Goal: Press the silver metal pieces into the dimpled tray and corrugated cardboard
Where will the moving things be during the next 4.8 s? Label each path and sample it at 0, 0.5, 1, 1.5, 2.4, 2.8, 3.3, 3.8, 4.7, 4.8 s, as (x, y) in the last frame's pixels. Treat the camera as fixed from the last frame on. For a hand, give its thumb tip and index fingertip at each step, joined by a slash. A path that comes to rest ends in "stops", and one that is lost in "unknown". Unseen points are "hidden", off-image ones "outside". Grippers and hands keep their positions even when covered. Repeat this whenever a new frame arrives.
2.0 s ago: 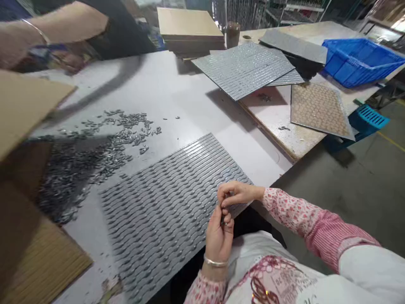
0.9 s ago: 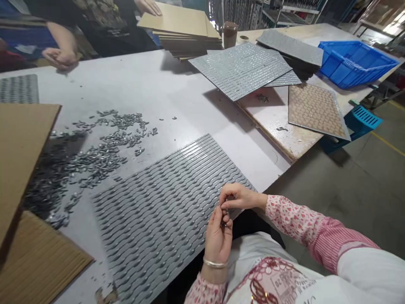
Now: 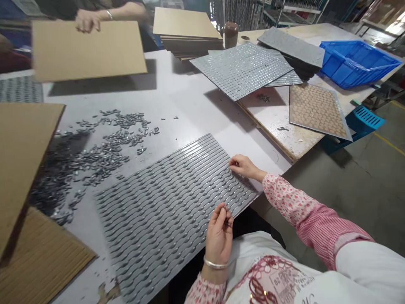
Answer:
handful of silver metal pieces: (226, 221) (220, 221) (220, 225) (216, 225) (221, 223) (220, 222) (221, 221) (219, 219) stops
left hand: (224, 209)/(223, 205) (217, 211)/(214, 202) (216, 214)/(217, 208) (212, 210)/(213, 211) (217, 212)/(217, 207) (216, 211)/(216, 205) (217, 212)/(219, 203) (211, 210)/(215, 200) (212, 212)/(216, 202) (208, 212)/(215, 200)
right hand: (230, 168)/(230, 168) (215, 185)/(215, 185) (208, 176)/(208, 177) (215, 214)/(213, 212) (216, 170)/(216, 171) (216, 199)/(217, 199) (223, 164)/(225, 164) (217, 218)/(214, 216) (228, 160)/(231, 160) (223, 172)/(225, 172)

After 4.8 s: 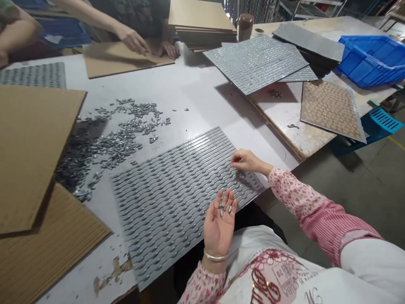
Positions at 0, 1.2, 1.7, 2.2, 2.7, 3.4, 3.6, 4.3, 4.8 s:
handful of silver metal pieces: (224, 208) (214, 208) (218, 212) (216, 211) (220, 209) (219, 206) (216, 211) (218, 209) hidden
left hand: (214, 201)/(221, 191) (209, 202)/(210, 195) (215, 202)/(215, 198) (210, 201)/(212, 200) (218, 208)/(217, 199) (216, 203)/(214, 197) (214, 204)/(215, 197) (213, 203)/(217, 195) (206, 202)/(214, 191)
right hand: (229, 165)/(231, 165) (211, 183)/(211, 184) (214, 165)/(215, 165) (215, 189)/(213, 189) (221, 160)/(220, 161) (218, 197)/(217, 196) (224, 163)/(225, 164) (227, 155)/(229, 155) (217, 217)/(217, 212)

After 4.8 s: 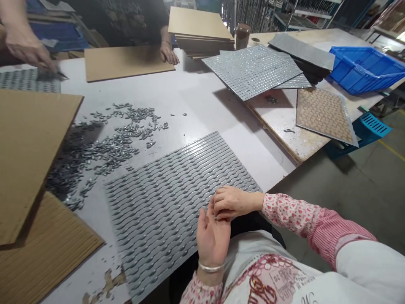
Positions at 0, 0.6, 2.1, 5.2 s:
left hand: (205, 207)/(213, 196) (213, 209)/(216, 199) (110, 181)/(98, 176) (210, 209)/(211, 203)
right hand: (217, 223)/(216, 218) (233, 157)/(235, 158) (235, 154)/(235, 154) (212, 207)/(213, 206)

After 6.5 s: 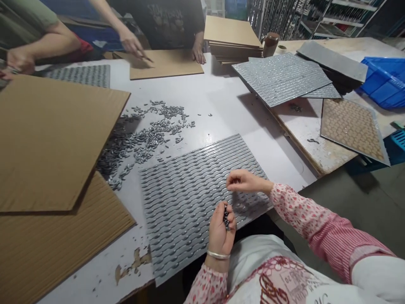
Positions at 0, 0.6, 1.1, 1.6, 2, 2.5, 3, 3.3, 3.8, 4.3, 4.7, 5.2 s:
handful of silver metal pieces: (226, 220) (224, 218) (224, 215) (227, 214) (231, 216) (225, 214) (230, 213) (231, 212) (232, 214) (232, 212) stops
left hand: (223, 202)/(226, 203) (223, 204)/(223, 199) (221, 207)/(222, 200) (222, 203)/(224, 195) (230, 201)/(231, 202) (225, 202)/(226, 198) (227, 201)/(229, 198) (229, 199)/(229, 199) (230, 197)/(229, 200) (231, 201)/(232, 197) (234, 198)/(231, 198) (234, 198)/(231, 199)
right hand: (227, 188)/(228, 187) (229, 162)/(228, 165) (226, 164)/(226, 165) (227, 202)/(224, 201) (232, 203)/(233, 203) (239, 162)/(237, 164) (237, 163)/(238, 165) (232, 192)/(232, 191) (235, 182)/(236, 183) (244, 159)/(246, 159) (235, 200)/(235, 200) (235, 200)/(235, 201)

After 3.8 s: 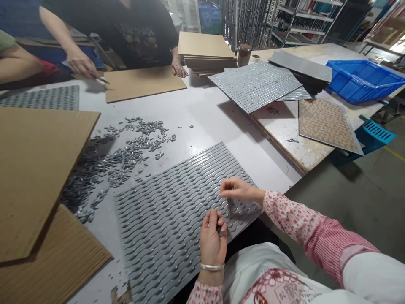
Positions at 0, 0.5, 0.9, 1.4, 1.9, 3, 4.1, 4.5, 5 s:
right hand: (221, 194)/(222, 194) (231, 167)/(232, 167) (221, 214)/(221, 213) (222, 213)/(222, 214) (222, 211)/(222, 211) (237, 163)/(236, 164) (221, 170)/(221, 171) (219, 198)/(217, 195) (230, 164)/(227, 165)

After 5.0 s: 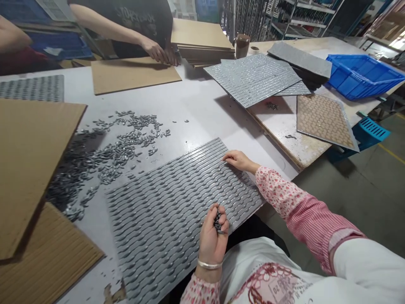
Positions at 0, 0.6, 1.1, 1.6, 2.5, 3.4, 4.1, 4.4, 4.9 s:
handful of silver metal pieces: (217, 223) (219, 223) (216, 221) (219, 222) (211, 221) (213, 228) (212, 221) (209, 221) (209, 218)
left hand: (217, 208)/(217, 206) (219, 208)/(218, 199) (214, 206)/(217, 204) (217, 209)/(219, 204) (209, 210)/(210, 202) (207, 207)/(208, 205) (208, 205)/(210, 202) (206, 206)/(207, 202) (207, 207)/(207, 198)
right hand: (227, 160)/(223, 161) (221, 178)/(220, 179) (220, 193)/(219, 193) (229, 157)/(231, 158) (211, 173)/(213, 175) (207, 196)/(205, 194) (209, 203)/(208, 201) (209, 202)/(206, 200) (215, 163)/(211, 164)

